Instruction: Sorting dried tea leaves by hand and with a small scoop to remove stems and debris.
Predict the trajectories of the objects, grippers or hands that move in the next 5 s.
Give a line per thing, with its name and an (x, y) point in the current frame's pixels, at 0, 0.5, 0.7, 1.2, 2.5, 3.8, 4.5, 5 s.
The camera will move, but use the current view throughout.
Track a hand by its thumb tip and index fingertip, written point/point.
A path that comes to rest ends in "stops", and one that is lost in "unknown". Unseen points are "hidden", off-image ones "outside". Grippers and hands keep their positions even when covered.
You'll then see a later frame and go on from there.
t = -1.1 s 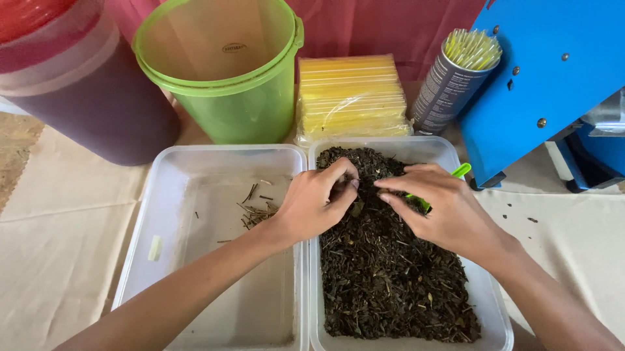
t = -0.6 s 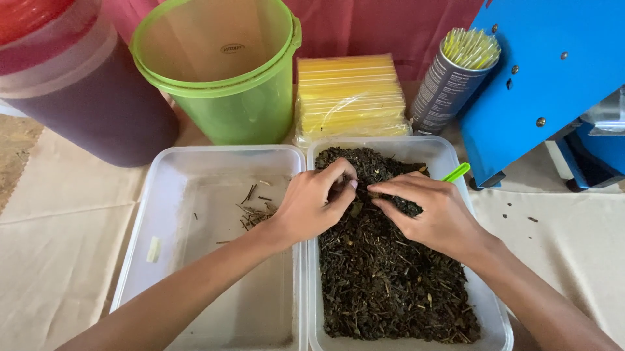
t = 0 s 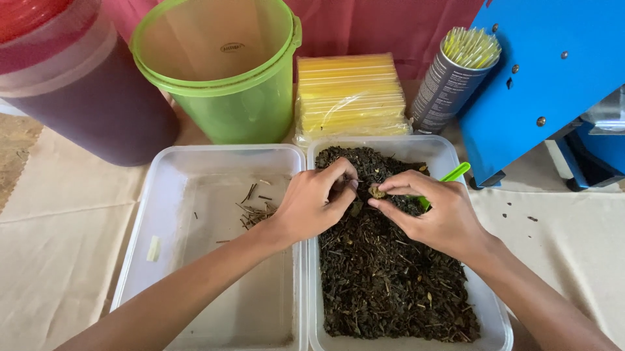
right hand: (380, 206)/(380, 192) (383, 204)/(370, 200) (383, 206)/(370, 200) (382, 206)/(368, 199) (374, 207)/(364, 201) (370, 212)/(362, 198) (360, 193)/(358, 184) (363, 207)/(361, 199)

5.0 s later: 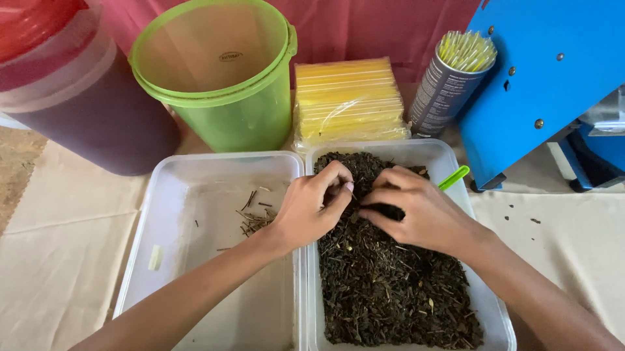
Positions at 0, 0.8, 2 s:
right hand: (362, 212)/(360, 204) (367, 218)/(371, 217) (369, 218)/(369, 219)

